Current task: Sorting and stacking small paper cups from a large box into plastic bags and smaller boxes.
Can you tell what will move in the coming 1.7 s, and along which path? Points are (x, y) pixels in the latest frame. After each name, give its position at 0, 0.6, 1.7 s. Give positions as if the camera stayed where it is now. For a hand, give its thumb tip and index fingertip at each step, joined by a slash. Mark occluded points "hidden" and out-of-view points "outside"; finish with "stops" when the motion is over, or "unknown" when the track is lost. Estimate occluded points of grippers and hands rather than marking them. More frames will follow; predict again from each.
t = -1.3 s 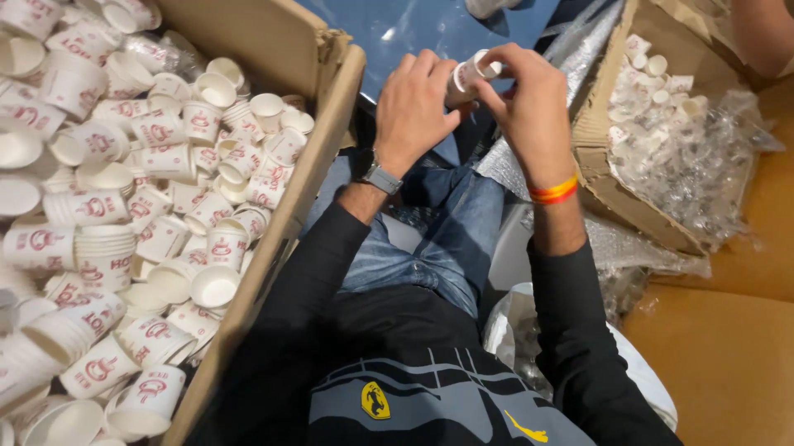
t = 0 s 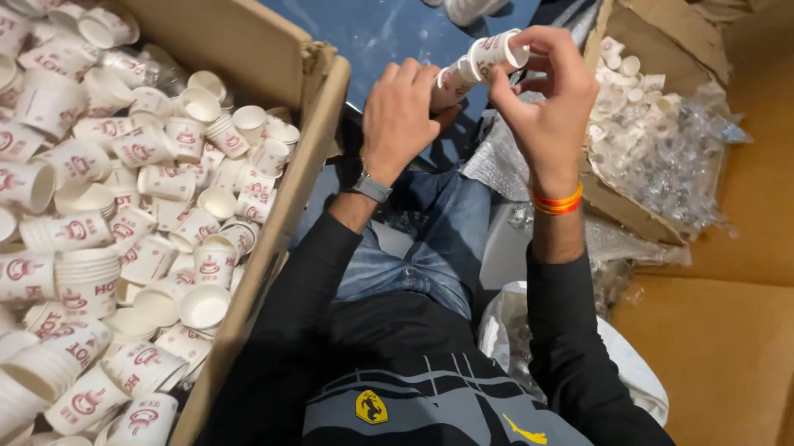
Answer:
stack of white paper cups: (450, 87) (455, 91) (455, 102)
white paper cup with red print: (499, 52) (492, 59) (507, 133)
left hand: (456, 110)/(432, 77) (459, 118)/(444, 71) (446, 63)/(464, 55)
right hand: (491, 67)/(514, 44) (489, 73)/(507, 45) (524, 123)/(509, 98)

